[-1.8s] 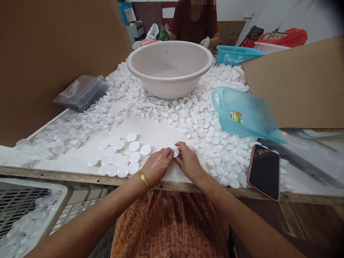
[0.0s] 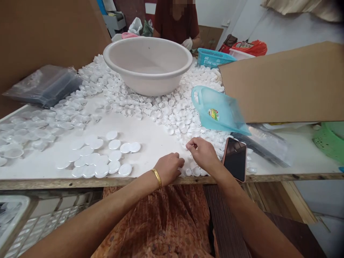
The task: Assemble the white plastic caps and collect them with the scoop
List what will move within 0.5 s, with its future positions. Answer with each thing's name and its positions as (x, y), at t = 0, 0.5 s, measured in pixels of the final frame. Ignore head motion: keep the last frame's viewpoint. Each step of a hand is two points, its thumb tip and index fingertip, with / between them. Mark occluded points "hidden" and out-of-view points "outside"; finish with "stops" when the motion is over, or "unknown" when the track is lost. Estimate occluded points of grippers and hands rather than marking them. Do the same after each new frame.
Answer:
left hand: (178, 171)/(182, 168) (155, 152)/(155, 156)
right hand: (186, 147)/(186, 149) (164, 152)/(162, 148)

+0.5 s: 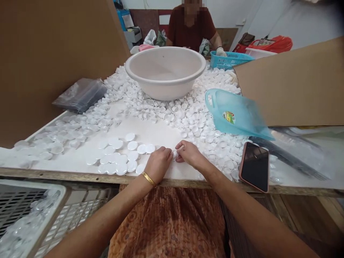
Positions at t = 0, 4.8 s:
small white plastic piece: (175, 153) outside
right hand: (178, 153)/(176, 149) outside

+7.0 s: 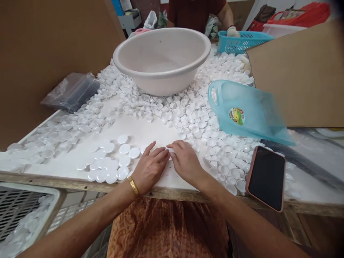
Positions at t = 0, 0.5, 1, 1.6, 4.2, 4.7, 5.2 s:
translucent blue plastic scoop: (245, 113) (245, 113) (245, 113) (245, 113) hidden (186, 144) (171, 147)
batch of assembled white caps: (109, 161) (109, 161) (109, 161) (109, 161) (118, 166) (119, 165) (120, 160)
round white plastic cap: (169, 149) (157, 150) (143, 152) (142, 150) hidden hidden hidden
left hand: (166, 161)/(172, 158) (169, 165)/(173, 160) (157, 169)/(160, 163) (184, 182)/(189, 175) (86, 160)/(95, 152) (98, 157)/(104, 148) (107, 151)/(112, 142)
right hand: (174, 154)/(167, 147) (169, 153)/(162, 147) (190, 166)/(183, 158) (198, 167)/(189, 156) unknown

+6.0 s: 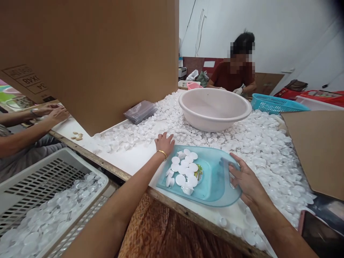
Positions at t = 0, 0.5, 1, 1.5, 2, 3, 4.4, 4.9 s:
translucent blue plastic scoop: (202, 176) (201, 175) (198, 171) (156, 167) (36, 181) (252, 165) hidden hidden
large white plastic basin: (214, 109) (214, 109) (214, 109) (214, 109) (214, 109) (214, 109) (206, 102) (202, 103)
batch of assembled white caps: (183, 171) (181, 170) (179, 166) (125, 172) (2, 212) hidden hidden hidden
left hand: (174, 141)/(174, 136) (166, 146)/(171, 147) (165, 145)/(174, 146) (87, 156)/(112, 149) (5, 229)/(39, 213) (164, 145)/(164, 143) (197, 124)/(196, 119) (194, 128)/(193, 120)
right hand: (226, 165)/(230, 155) (225, 163)/(229, 154) (222, 162)/(226, 152) (168, 150)/(174, 135) (36, 175)/(0, 165) (329, 196)/(342, 170) unknown

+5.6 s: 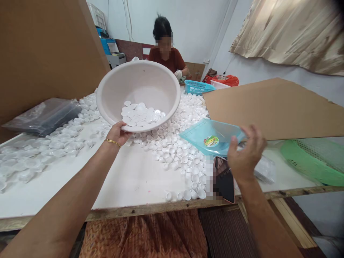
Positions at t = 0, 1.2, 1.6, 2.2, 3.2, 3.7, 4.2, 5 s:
large white plastic basin: (139, 97) hidden hidden (139, 101) (154, 102) (154, 103) (161, 102) (154, 110)
heap of white plastic discs: (141, 115) hidden hidden (140, 117) (143, 135) (145, 139) (151, 145) (151, 174)
small white plastic cup-shaped cap: hidden (297, 207) (281, 200) hidden hidden hidden hidden hidden
right hand: (231, 142)/(239, 129) (307, 211)/(293, 203) (287, 201)/(278, 196) (184, 162)/(179, 155) (169, 164)/(167, 158) (177, 154)/(179, 149) (182, 152)/(184, 149) (189, 147)/(192, 143)

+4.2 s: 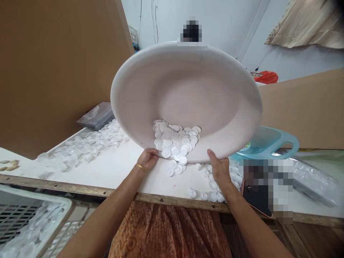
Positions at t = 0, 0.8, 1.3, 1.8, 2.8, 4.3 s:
large white plastic basin: (186, 102) (179, 109) (199, 68) (197, 89) (202, 94) (186, 104)
heap of white plastic discs: (176, 142) (176, 168) (176, 174) stops
left hand: (157, 153)/(155, 144) (154, 148)/(151, 145) (157, 147)/(158, 140) (161, 149)/(164, 142) (165, 147)/(165, 143) (155, 142)/(157, 145)
right hand: (209, 151)/(210, 148) (218, 145)/(220, 143) (226, 131)/(228, 129) (209, 105)/(212, 100) (207, 114)/(209, 114) (186, 118)/(184, 116)

